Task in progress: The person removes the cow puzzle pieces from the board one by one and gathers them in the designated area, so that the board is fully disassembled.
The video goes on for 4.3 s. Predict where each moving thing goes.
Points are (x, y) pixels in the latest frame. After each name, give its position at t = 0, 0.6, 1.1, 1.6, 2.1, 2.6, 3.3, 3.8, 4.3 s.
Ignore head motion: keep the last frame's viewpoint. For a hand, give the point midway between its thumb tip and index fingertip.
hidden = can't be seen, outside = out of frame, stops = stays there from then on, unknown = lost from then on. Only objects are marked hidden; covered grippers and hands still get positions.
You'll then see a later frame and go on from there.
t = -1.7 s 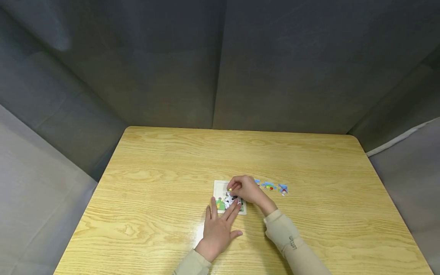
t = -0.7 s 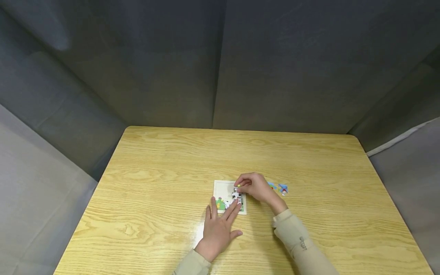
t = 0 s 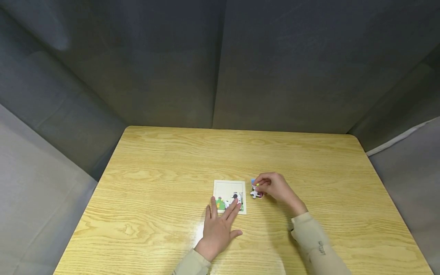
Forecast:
white cow-body puzzle piece with yellow tab: (255, 192) (269, 196) (270, 197) stops
right hand: (260, 186) (274, 189) (275, 190) (273, 189) (256, 188) (246, 191) stops

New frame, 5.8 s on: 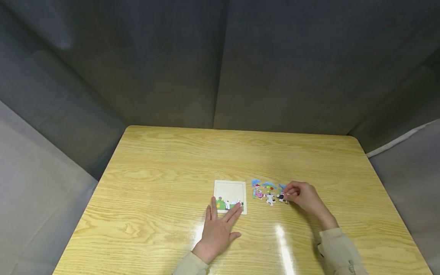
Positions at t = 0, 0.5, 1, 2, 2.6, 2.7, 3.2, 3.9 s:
right hand: (288, 193) (289, 196) (280, 192) (235, 195) (228, 195) (227, 195) (227, 197) (233, 193)

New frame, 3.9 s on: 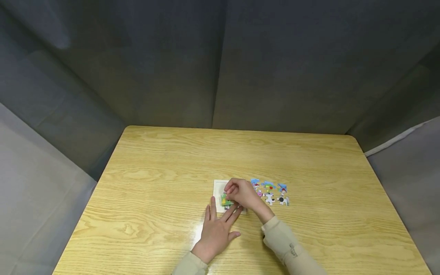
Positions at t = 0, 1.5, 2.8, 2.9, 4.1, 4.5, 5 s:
green and yellow corner puzzle piece: (226, 200) (257, 206) hidden hidden hidden hidden (257, 207)
cow front-legs and grass puzzle piece: (228, 208) (228, 208) (228, 208) (228, 208) (228, 206) (232, 203) (245, 198)
right hand: (232, 193) (264, 201) (238, 197) (238, 198) (235, 201) (241, 197) (255, 193)

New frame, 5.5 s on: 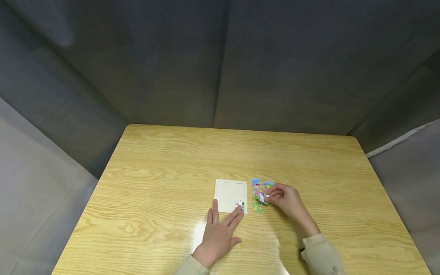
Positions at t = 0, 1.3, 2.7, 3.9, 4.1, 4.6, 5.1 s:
cow front-legs and grass puzzle piece: (262, 198) (269, 209) hidden hidden hidden (270, 210) (270, 210)
cow hind-legs corner puzzle piece: (240, 205) (240, 205) (239, 205) (241, 204) (244, 202) (273, 200) hidden
right hand: (271, 195) (275, 203) (247, 198) (247, 198) (251, 195) (279, 193) unknown

